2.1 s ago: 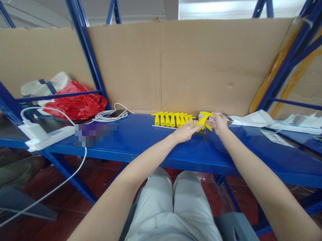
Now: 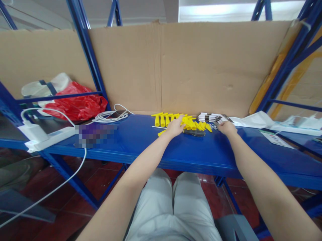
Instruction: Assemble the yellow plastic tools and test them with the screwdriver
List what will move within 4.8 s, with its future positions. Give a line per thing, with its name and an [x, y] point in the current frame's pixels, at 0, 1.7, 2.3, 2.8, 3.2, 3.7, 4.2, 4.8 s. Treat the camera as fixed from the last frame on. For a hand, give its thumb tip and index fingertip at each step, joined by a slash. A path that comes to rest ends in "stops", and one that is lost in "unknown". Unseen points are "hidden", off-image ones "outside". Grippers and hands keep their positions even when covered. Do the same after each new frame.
metal scraper blade: hidden [220, 123] [190, 120] [190, 121] [191, 121] [194, 121] stops
left hand: [183, 125]/[184, 116] [186, 126]/[187, 118] [186, 127]/[188, 122] [187, 127]/[188, 121] [186, 125]/[189, 120] [186, 126]/[193, 123] [187, 127]/[194, 123] [187, 125]/[192, 119]

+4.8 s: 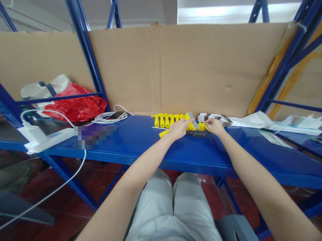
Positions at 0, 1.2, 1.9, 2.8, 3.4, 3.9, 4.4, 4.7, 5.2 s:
yellow plastic clamp plate: hidden hidden [210, 122] [204, 118] [192, 123] stops
right hand: [204, 123]/[203, 125] [203, 128]/[206, 126] [213, 123]/[213, 123] [201, 119]/[204, 118] [191, 120]/[194, 123] stops

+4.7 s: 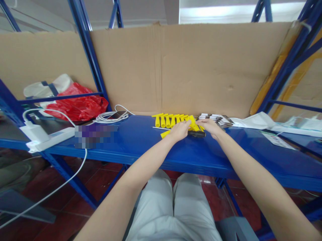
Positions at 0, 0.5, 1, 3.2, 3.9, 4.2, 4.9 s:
yellow plastic clamp plate: [194, 124] [195, 124] [195, 125] [196, 128] [196, 131] [196, 131] [195, 129]
right hand: [194, 123]/[194, 124] [192, 122]/[194, 123] [204, 120]/[201, 121] unknown

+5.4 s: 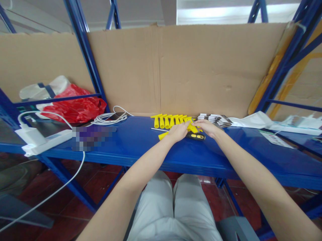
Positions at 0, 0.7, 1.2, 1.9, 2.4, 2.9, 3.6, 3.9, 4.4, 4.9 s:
yellow plastic scraper handle: [175, 131] [175, 131] [176, 132] [177, 132] [177, 119] [174, 134] [176, 135] stops
metal scraper blade: hidden hidden hidden hidden [185, 107] [178, 113] [183, 117] stops
yellow plastic clamp plate: [193, 128] [193, 126] [194, 129] [194, 128] [182, 111] [179, 117] [183, 120] stops
left hand: [185, 129]/[190, 121] [186, 130]/[191, 122] [188, 132]/[193, 125] [187, 132]/[193, 125] [182, 115]/[184, 112] [182, 123]/[182, 122] [186, 127]/[186, 126] stops
right hand: [189, 124]/[192, 126] [192, 120]/[193, 124] [216, 129]/[215, 130] [216, 130]/[215, 130] [214, 129]/[212, 131] [197, 121]/[196, 122] [190, 123]/[190, 125] [190, 122]/[191, 121] stops

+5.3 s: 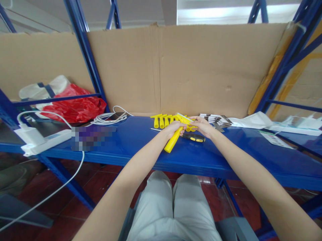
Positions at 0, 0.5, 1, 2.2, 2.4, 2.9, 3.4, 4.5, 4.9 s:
metal scraper blade: [184, 116] [177, 114] hidden hidden hidden hidden hidden hidden hidden
yellow plastic clamp plate: [184, 120] [177, 117] [175, 119] stops
black and yellow screwdriver: [193, 137] [193, 137] [193, 135] [234, 112] stops
left hand: [187, 125]/[188, 124] [182, 122]/[180, 120] [179, 121]/[177, 120] [178, 125]/[179, 123] stops
right hand: [187, 123]/[189, 119] [190, 132]/[191, 131] [197, 139]/[200, 134] [249, 106]/[244, 108] [251, 106]/[246, 109] [250, 107]/[245, 109] [250, 107]/[245, 108] [248, 108]/[242, 109] [248, 109]/[243, 110]

